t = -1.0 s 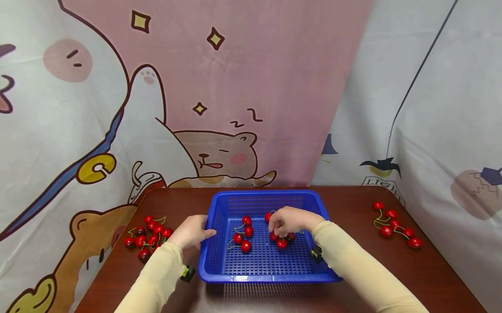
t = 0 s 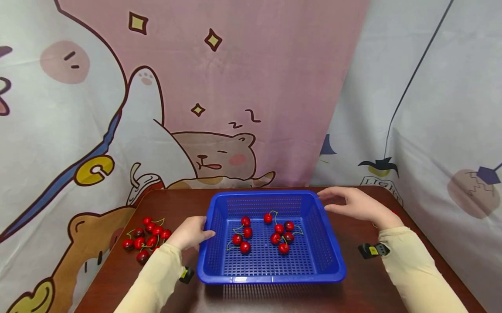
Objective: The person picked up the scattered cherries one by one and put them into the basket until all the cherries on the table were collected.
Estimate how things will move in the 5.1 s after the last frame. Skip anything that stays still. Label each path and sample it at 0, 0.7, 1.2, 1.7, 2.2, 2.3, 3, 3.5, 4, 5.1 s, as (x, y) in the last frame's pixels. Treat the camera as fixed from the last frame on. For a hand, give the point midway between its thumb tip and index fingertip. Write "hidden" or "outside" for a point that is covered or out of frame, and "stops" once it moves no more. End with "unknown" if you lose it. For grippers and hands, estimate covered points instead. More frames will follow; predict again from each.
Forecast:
pair of red cherries: hidden hidden hidden hidden hidden hidden hidden hidden (331, 191) (267, 231)
right hand: (324, 203) (366, 212) (396, 221) (404, 232) (402, 236) (401, 237) (404, 236) (391, 209) (334, 179) (264, 221)

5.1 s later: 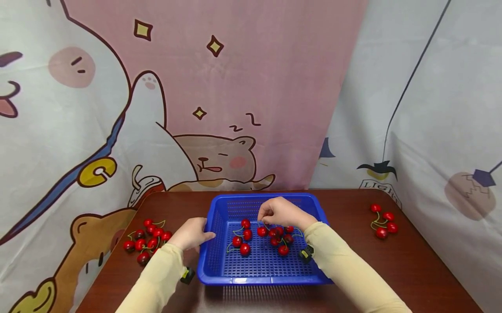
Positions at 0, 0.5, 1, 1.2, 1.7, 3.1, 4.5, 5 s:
pair of red cherries: (267, 232) (267, 246) stops
right hand: (264, 223) (266, 236) (269, 234) (274, 227) (308, 205) (373, 217) (379, 228) (380, 231)

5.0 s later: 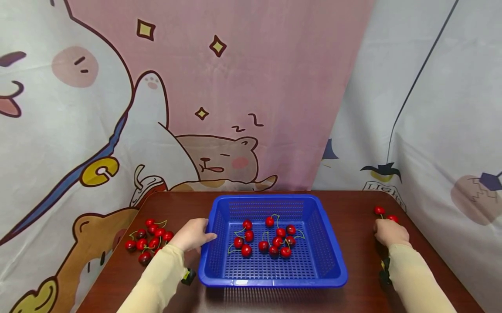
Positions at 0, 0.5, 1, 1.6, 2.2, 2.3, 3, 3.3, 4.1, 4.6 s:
pair of red cherries: hidden (379, 238) (358, 206) (312, 193) (291, 211) (290, 214) (291, 221) stops
right hand: (383, 234) (377, 224) (359, 193) (314, 181) (292, 200) (291, 203) (295, 211) (295, 209) (331, 179) (359, 189)

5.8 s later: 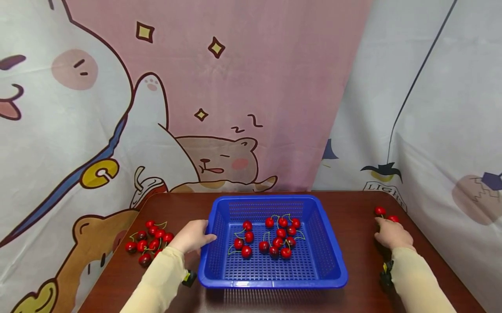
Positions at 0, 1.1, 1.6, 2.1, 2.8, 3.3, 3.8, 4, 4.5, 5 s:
pair of red cherries: (387, 216) (382, 221) (367, 211) (352, 200) (293, 213) (278, 256) (288, 267) (286, 263) stops
right hand: (382, 228) (383, 231) (382, 229) (368, 200) (307, 205) (287, 244) (292, 255) (291, 249) (297, 221) (319, 203)

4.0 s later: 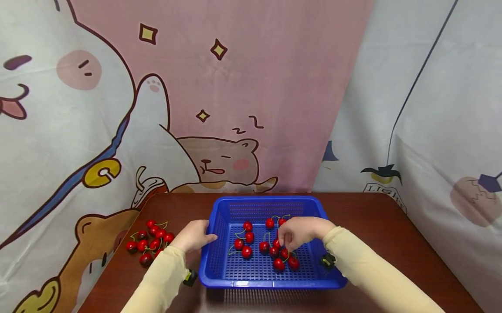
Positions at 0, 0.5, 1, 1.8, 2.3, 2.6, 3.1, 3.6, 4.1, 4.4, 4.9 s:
left hand: (217, 236) (217, 235) (218, 236) (218, 234) (199, 230) (176, 226) (162, 228) (169, 217) (171, 220) (169, 226) (167, 226)
right hand: (291, 249) (297, 222) (318, 204) (327, 224) stops

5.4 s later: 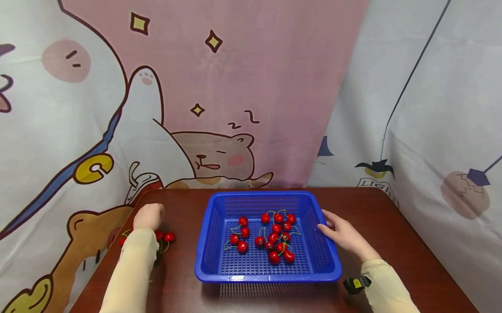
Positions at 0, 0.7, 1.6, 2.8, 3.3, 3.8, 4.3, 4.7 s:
pair of red cherries: hidden (190, 199) (245, 210) (255, 226) stops
left hand: (162, 217) (195, 181) (255, 193) (262, 207) (244, 184) (200, 186) (180, 219) (175, 236)

